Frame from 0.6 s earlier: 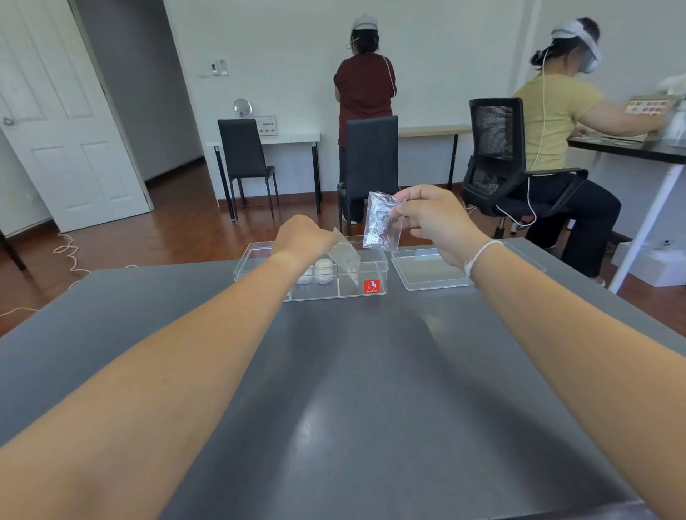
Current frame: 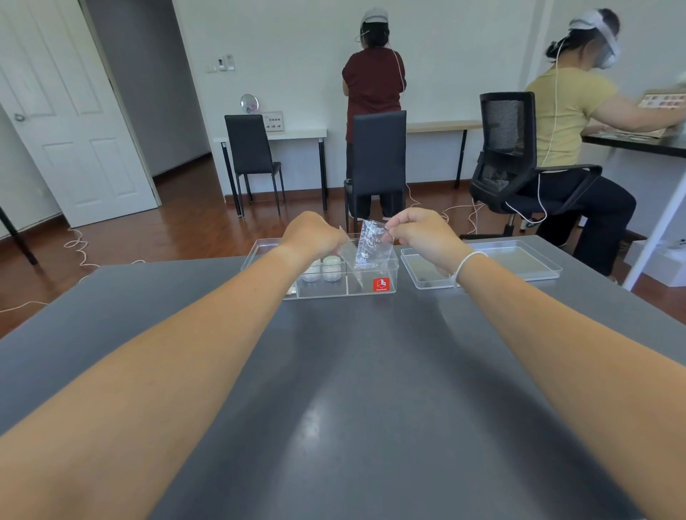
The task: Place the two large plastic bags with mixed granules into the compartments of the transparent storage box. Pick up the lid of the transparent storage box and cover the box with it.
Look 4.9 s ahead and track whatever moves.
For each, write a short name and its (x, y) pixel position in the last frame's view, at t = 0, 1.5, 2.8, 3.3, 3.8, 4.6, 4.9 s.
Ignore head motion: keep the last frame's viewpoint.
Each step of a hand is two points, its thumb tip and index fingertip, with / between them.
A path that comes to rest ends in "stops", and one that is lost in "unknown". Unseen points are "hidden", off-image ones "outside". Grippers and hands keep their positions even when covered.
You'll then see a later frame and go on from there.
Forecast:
clear plastic bag of granules: (348, 259) (360, 266) stops
clear plastic bag of granules: (373, 244) (376, 273) stops
transparent storage box lid: (480, 264) (480, 264) (480, 264) (485, 267) (494, 270) (422, 185) (358, 193)
left hand: (341, 236)/(338, 247) (348, 243)/(336, 254) (446, 293)/(443, 275) (440, 290)/(437, 273) (441, 297)/(446, 291) (331, 174)/(341, 154) (262, 179)/(272, 159)
right hand: (395, 234)/(386, 235) (420, 232)/(401, 234) (548, 276)/(527, 265) (548, 281)/(532, 274) (574, 264)/(555, 267) (522, 184)/(508, 151) (464, 196)/(458, 152)

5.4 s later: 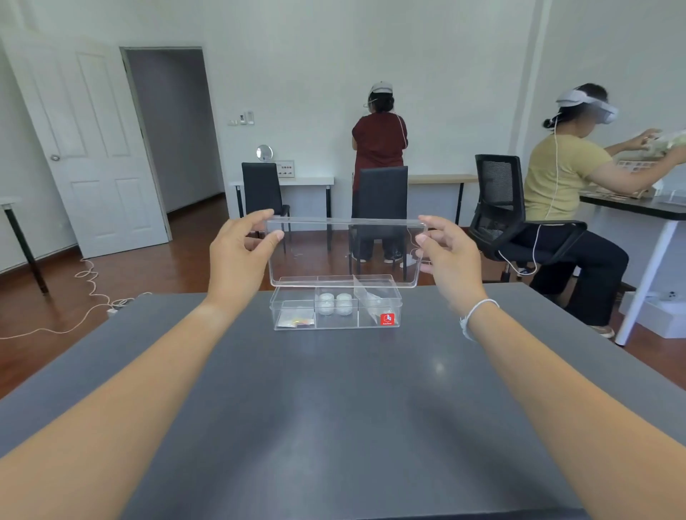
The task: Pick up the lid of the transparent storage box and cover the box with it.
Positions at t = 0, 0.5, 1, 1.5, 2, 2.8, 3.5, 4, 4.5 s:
transparent storage box lid: (344, 252) (345, 250) (341, 266) (337, 279) (334, 286) stops
left hand: (280, 231)/(277, 208) (277, 260)/(275, 237) (280, 277)/(276, 264) (291, 292)/(283, 274) (289, 301)/(286, 278) stops
right hand: (421, 235)/(416, 216) (415, 237)/(417, 225) (396, 262)/(403, 237) (387, 274)/(394, 256) (383, 281)/(393, 267) (384, 293)/(391, 270) (383, 292)/(391, 271) (383, 292)/(390, 274) (386, 298)/(390, 275)

